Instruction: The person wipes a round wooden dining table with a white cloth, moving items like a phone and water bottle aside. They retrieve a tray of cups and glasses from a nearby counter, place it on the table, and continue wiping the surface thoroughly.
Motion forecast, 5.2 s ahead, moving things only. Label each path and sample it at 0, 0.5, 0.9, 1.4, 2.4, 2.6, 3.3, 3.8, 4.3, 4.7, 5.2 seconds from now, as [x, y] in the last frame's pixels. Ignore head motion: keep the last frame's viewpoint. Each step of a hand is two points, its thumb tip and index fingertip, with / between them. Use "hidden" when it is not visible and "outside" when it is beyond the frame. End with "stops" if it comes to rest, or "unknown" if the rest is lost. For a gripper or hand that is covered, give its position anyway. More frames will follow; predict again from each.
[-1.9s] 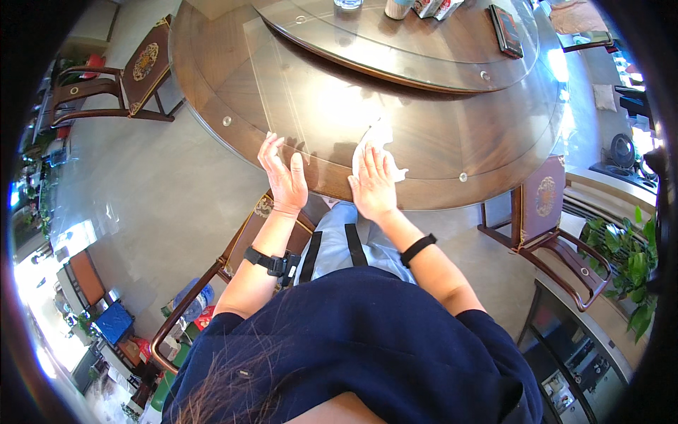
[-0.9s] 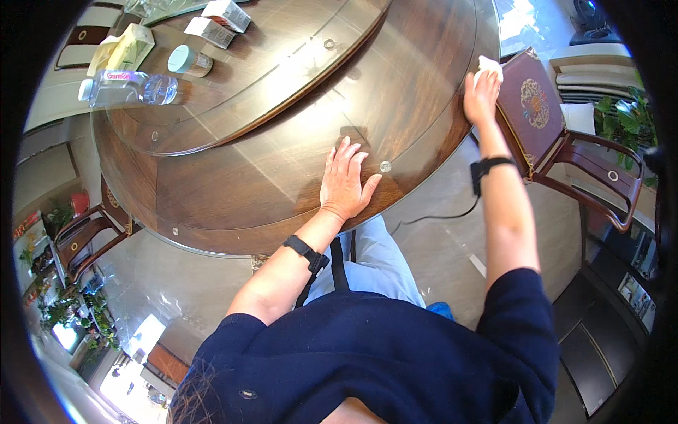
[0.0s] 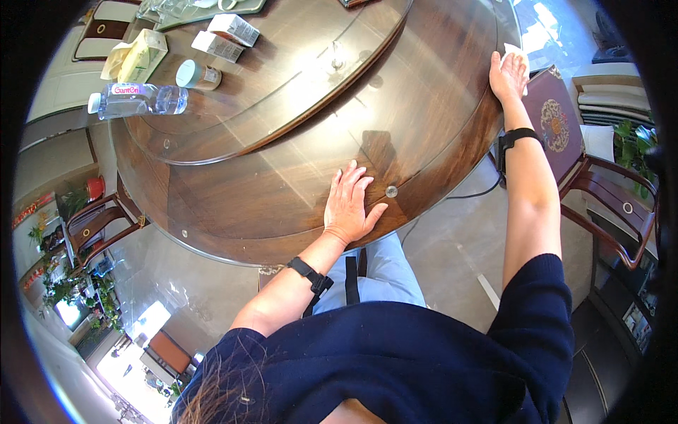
white cloth: [516, 59] [409, 145] [502, 29] [390, 82] [239, 206] [327, 155] [291, 166] [262, 167] [237, 169] [310, 150] [211, 163]
left hand: [383, 205]/[368, 178] [385, 205]/[369, 177] [387, 207]/[371, 178] [390, 205]/[372, 177] [180, 226]/[181, 221] [177, 210]/[176, 205] [185, 205]/[176, 199] unknown
right hand: [487, 57]/[508, 53] [409, 183]/[409, 148] [508, 39]/[509, 21] [385, 124]/[385, 92] [260, 217]/[240, 197] [342, 182]/[332, 150] [286, 200]/[295, 173] [213, 144]/[229, 128] [253, 198]/[239, 177] [288, 165]/[301, 141] [241, 175]/[218, 170]

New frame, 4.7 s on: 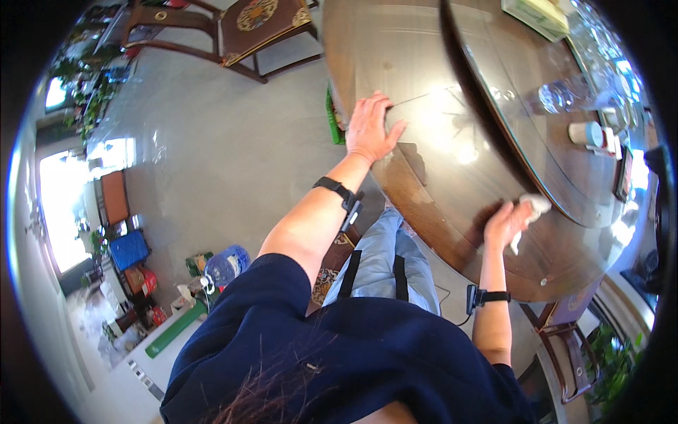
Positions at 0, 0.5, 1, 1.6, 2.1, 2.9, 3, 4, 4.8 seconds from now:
white cloth: [530, 212] [462, 127] [542, 240] [568, 253] [502, 180] [556, 226] [556, 225] [462, 123] [493, 140]
left hand: [404, 123]/[389, 104] [404, 121]/[391, 104] [395, 116]/[383, 99] [393, 116]/[381, 99] [391, 117]/[380, 100] [391, 119]/[380, 101] [391, 119]/[380, 101] [365, 137]/[368, 121] [158, 252]/[159, 245]
right hand: [504, 200]/[524, 196] [479, 170]/[467, 142] [514, 254]/[525, 237] [557, 255]/[568, 255] [491, 210]/[495, 190] [538, 180]/[549, 174] [538, 180]/[548, 175] [433, 136]/[443, 112] [486, 153]/[497, 143]

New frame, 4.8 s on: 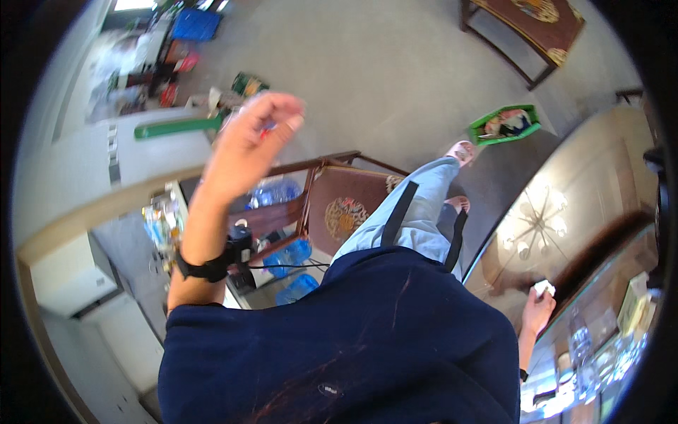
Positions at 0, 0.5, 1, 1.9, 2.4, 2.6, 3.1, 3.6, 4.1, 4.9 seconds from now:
white cloth: [543, 288] [549, 283] [525, 313] [509, 326] [508, 319] [507, 324] [503, 341] [497, 351] [509, 340] [492, 302]
right hand: [533, 289]/[542, 291] [540, 280]/[548, 287] [512, 322]/[516, 326] [507, 324]/[518, 319] [512, 314]/[521, 308] [509, 326]/[519, 320] [510, 347]/[513, 343] [500, 360]/[505, 355] [521, 349]/[525, 338] [491, 311]/[510, 315]

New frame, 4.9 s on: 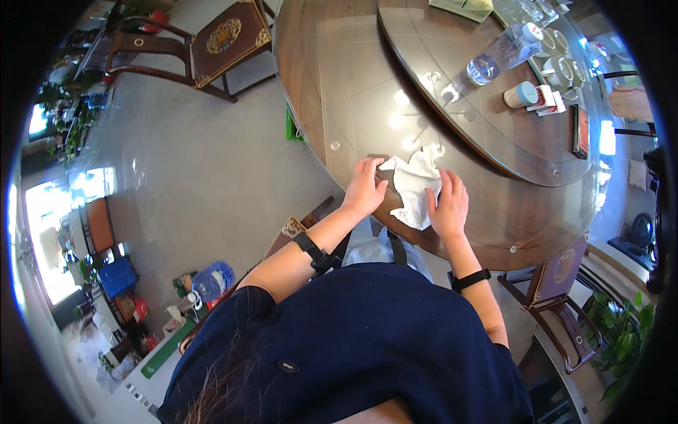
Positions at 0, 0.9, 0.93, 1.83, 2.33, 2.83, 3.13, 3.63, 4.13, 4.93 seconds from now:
white cloth: [415, 184] [390, 180] [381, 176] [382, 163] [332, 49] [409, 132] [373, 46] [472, 177] [357, 63] [357, 121]
left hand: [384, 181]/[380, 161] [338, 194]/[333, 185] [336, 194]/[332, 184] [308, 129]/[299, 119] [322, 88]/[307, 78] [320, 90]/[306, 81] [319, 91]/[303, 81] [316, 90]/[301, 81] [316, 89]/[298, 79] [314, 84]/[298, 75]
right hand: [427, 189]/[441, 168] [377, 220]/[376, 189] [368, 212]/[365, 182] [364, 190]/[373, 160] [324, 77]/[329, 53] [381, 146]/[406, 125] [349, 59]/[371, 39] [449, 179]/[472, 169] [334, 86]/[343, 66] [352, 148]/[347, 124]

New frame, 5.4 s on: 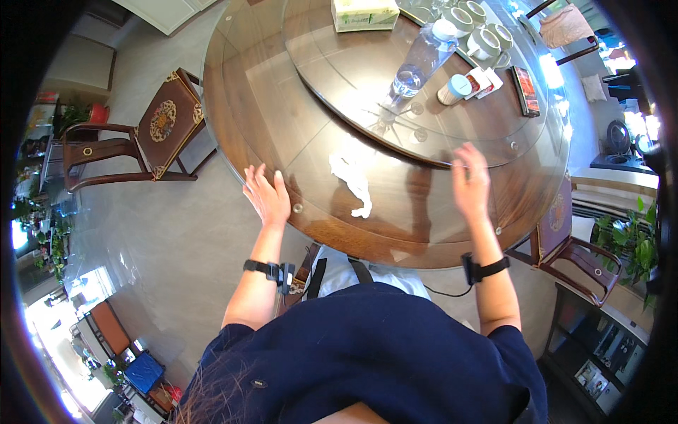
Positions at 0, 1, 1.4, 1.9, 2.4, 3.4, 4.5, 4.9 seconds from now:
black smartphone: [525, 91] [521, 90] [497, 125] [492, 130] stops
clear plastic water bottle: [424, 59] [424, 59] [424, 59] [424, 59] [415, 59] [301, 204] [209, 144] [214, 103]
white bottle cap: [445, 30] [445, 30] [445, 30] [445, 30] [423, 28] [296, 198] [180, 111] [222, 150]
left hand: [277, 174]/[261, 165] [328, 189]/[309, 180] [360, 142]/[341, 121] [319, 179]/[306, 159] [296, 173]/[287, 151] [299, 225]/[290, 188] [209, 168]/[211, 137] [215, 122]/[209, 99]
right hand: [457, 163]/[459, 152] [514, 102]/[540, 99] [486, 138]/[520, 130] [451, 116]/[496, 94] [394, 57]/[426, 43] [299, 174]/[342, 186] [234, 123]/[236, 111] [263, 166]/[267, 156]

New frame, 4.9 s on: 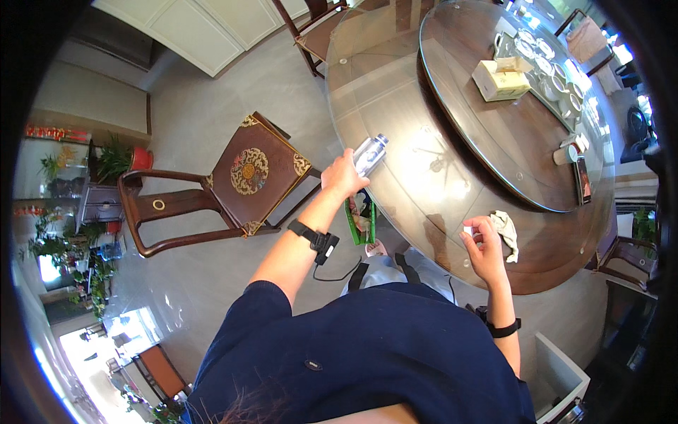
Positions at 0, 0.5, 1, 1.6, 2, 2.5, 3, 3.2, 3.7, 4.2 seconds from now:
white cloth: [505, 233] [505, 233] [505, 233] [505, 233] [505, 233] [500, 225] [484, 222] [485, 230] [551, 173] [471, 190]
clear plastic water bottle: [362, 161] [348, 102] [358, 66] [491, 187] [516, 191] [526, 121] stops
white bottle cap: [467, 230] [488, 228] [489, 223] [565, 186] [577, 205] [549, 108] [554, 105] stops
left hand: [365, 181]/[349, 155] [355, 117]/[335, 98] [371, 78]/[348, 54] [478, 209]/[486, 168] [497, 203]/[512, 168] [527, 141]/[517, 102] [497, 145]/[480, 99] [452, 173]/[440, 157] [444, 212]/[437, 201] [370, 203]/[370, 196]
right hand: [463, 235]/[467, 225] [477, 238]/[482, 229] [473, 234]/[478, 224] [520, 191]/[529, 169] [537, 181]/[542, 203] [517, 231]/[521, 229] [493, 237]/[495, 225] [498, 218]/[495, 213] [546, 179]/[548, 172] [483, 206]/[483, 194]

